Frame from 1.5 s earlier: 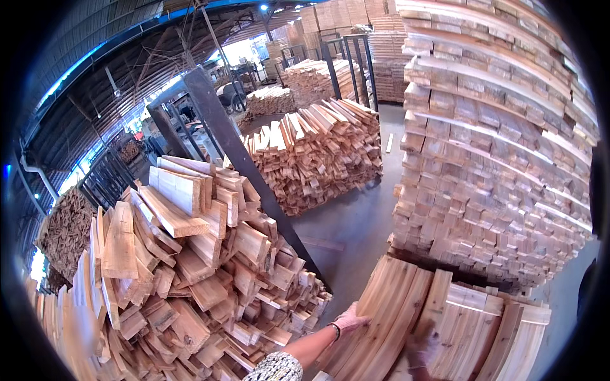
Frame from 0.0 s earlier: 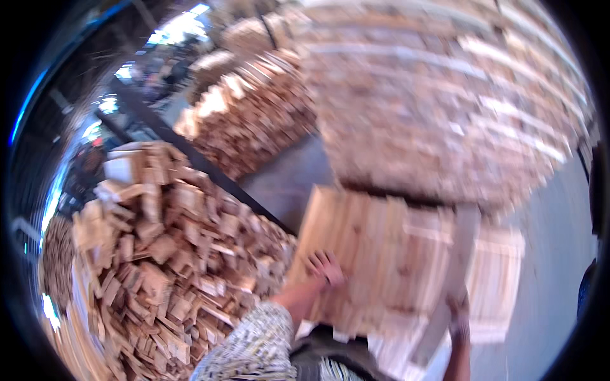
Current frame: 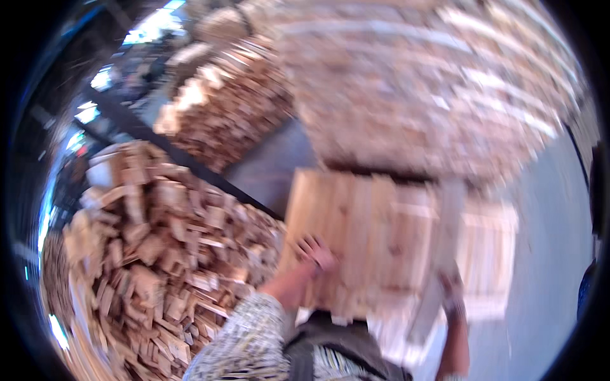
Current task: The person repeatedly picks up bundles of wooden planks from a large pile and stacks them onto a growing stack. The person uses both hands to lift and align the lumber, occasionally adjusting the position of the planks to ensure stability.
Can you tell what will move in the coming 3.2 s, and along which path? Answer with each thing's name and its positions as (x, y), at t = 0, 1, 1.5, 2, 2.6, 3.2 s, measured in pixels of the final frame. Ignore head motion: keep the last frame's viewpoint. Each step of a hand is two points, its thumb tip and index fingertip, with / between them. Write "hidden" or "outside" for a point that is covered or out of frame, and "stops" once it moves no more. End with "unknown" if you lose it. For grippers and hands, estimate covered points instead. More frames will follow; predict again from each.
single wooden plank: (442, 259) (420, 255) (441, 258) (452, 233) hidden hidden
left hand: (336, 256)/(310, 235) (346, 264)/(317, 238) (344, 265)/(320, 243) (351, 283)/(337, 255) (291, 341)/(277, 327) unknown
right hand: (440, 272)/(445, 259) (409, 267)/(432, 250) (423, 264)/(443, 253) (447, 252)/(456, 242) (383, 260)/(386, 245) unknown

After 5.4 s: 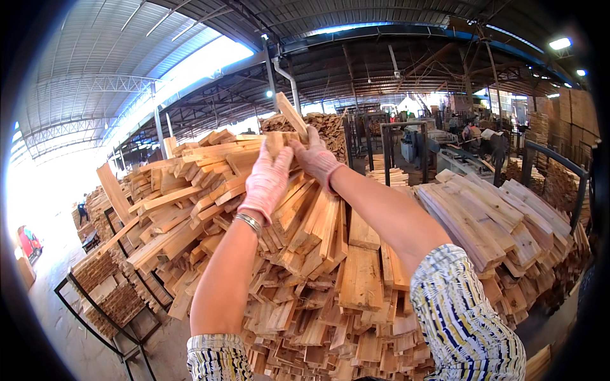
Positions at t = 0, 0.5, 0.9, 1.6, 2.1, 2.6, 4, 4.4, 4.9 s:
thick bundle of wooden planks: (288, 133) (395, 262) (396, 289) (424, 331) (528, 316) hidden hidden hidden hidden
left hand: (286, 151)/(265, 140) (362, 289)/(324, 243) (359, 279)/(332, 245) (388, 340)/(397, 322) (499, 373)/(481, 347) unknown
right hand: (288, 142)/(306, 131) (422, 282)/(401, 260) (424, 246)/(399, 242) (419, 348)/(434, 302) (515, 376)/(520, 334) unknown

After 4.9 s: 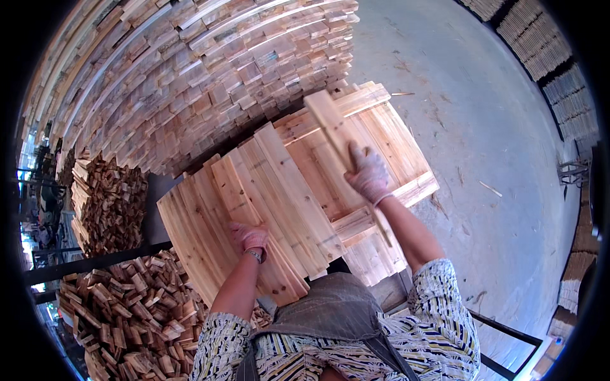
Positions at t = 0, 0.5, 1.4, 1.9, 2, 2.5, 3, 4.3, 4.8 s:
thick bundle of wooden planks: (254, 224) (247, 223) (343, 174) (364, 145) (372, 139) (393, 139) (390, 140) hidden hidden
pale flat wooden plank: (347, 152) (334, 150) (334, 183) hidden hidden hidden hidden hidden hidden
left hand: (265, 224)/(231, 225) (261, 227)/(227, 227) (310, 191)/(294, 180) (290, 236)/(259, 207) (290, 237)/(259, 208) (289, 237)/(258, 207) (294, 222)/(269, 199) unknown
right hand: (348, 176)/(350, 146) (330, 172)/(336, 147) (340, 199)/(352, 163) (370, 177)/(379, 146) (378, 171)/(386, 143) (390, 159)/(398, 141) (388, 154)/(401, 139) unknown

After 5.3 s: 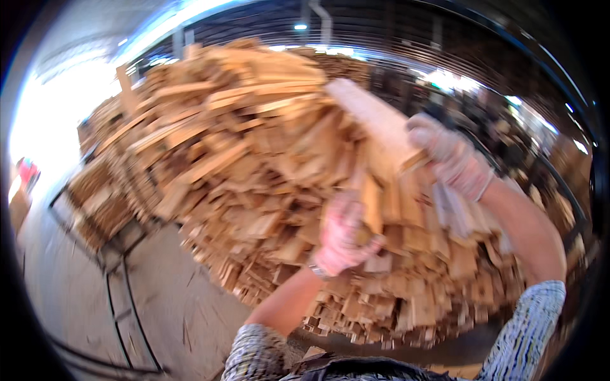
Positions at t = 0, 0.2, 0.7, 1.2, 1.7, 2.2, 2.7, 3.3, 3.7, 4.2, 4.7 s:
small bundle of narrow wooden slats: (367, 202) (394, 208) (438, 285) (439, 266) (482, 365) outside outside outside stops
narrow wooden slat: (376, 122) (433, 203) (464, 262) (480, 269) (476, 373) hidden hidden hidden hidden hidden hidden
left hand: (381, 238)/(365, 199) (390, 288)/(379, 246) (424, 283)/(427, 279) (414, 326)/(421, 303) (463, 363)/(459, 364) outside outside outside (477, 355)/(478, 342) (480, 356)/(476, 354) outside
right hand: (428, 151)/(419, 136) (468, 260)/(470, 248) (440, 380)/(460, 349) (467, 305)/(464, 298) (437, 380)/(470, 367) unknown

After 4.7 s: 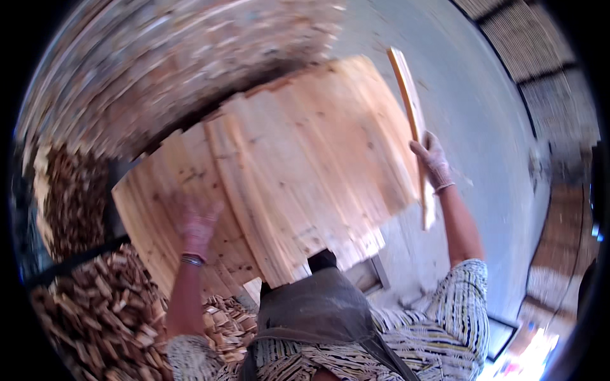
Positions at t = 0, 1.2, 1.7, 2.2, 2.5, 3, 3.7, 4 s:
small bundle of narrow wooden slats: (248, 200) (192, 309) (246, 302) (249, 281) (242, 290) (185, 323) (135, 192) (132, 180)
narrow wooden slat: (416, 133) (373, 217) (385, 218) (434, 198) (426, 180) (334, 163) stops
left hand: (209, 207)/(181, 196) (180, 306)/(178, 299) (251, 294)/(249, 289) (234, 269)/(236, 265) (238, 277)/(239, 269) (188, 304)/(188, 303) (194, 168)/(175, 146) (196, 163)/(176, 139)
right hand: (410, 144)/(420, 133) (387, 196)/(373, 192) (405, 197)/(391, 199) (453, 176)/(439, 186) (428, 159)/(424, 163) (343, 183)/(343, 153) (354, 187)/(351, 155) (353, 188)/(350, 157)

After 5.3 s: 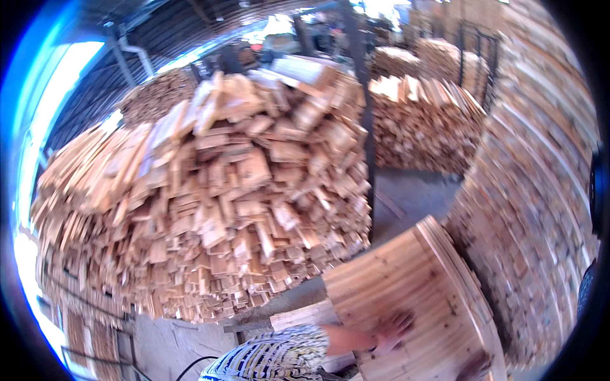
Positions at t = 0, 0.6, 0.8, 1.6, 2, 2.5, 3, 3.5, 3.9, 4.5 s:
narrow wooden slat: (494, 348) hidden hidden hidden hidden hidden hidden (486, 380) stops
bundle of wide wooden planks: hidden hidden hidden (50, 170) (45, 173) (88, 191) (101, 194) (167, 230) (344, 251) (428, 361)
left hand: (399, 348)/(412, 323) (196, 288)/(178, 268) (83, 229)/(65, 224) (50, 191)/(44, 175) (42, 191)/(39, 179) (103, 238)/(101, 223) (90, 253)/(100, 234) (173, 265)/(196, 247) (335, 373)/(369, 343) (379, 361)/(405, 334)
right hand: (470, 363)/(487, 358) (296, 321)/(303, 297) (209, 302)/(211, 278) (112, 214)/(116, 201) (112, 226)/(115, 215) (118, 203)/(124, 218) (126, 256)/(136, 224) (211, 321)/(220, 290) (332, 354)/(394, 345) outside

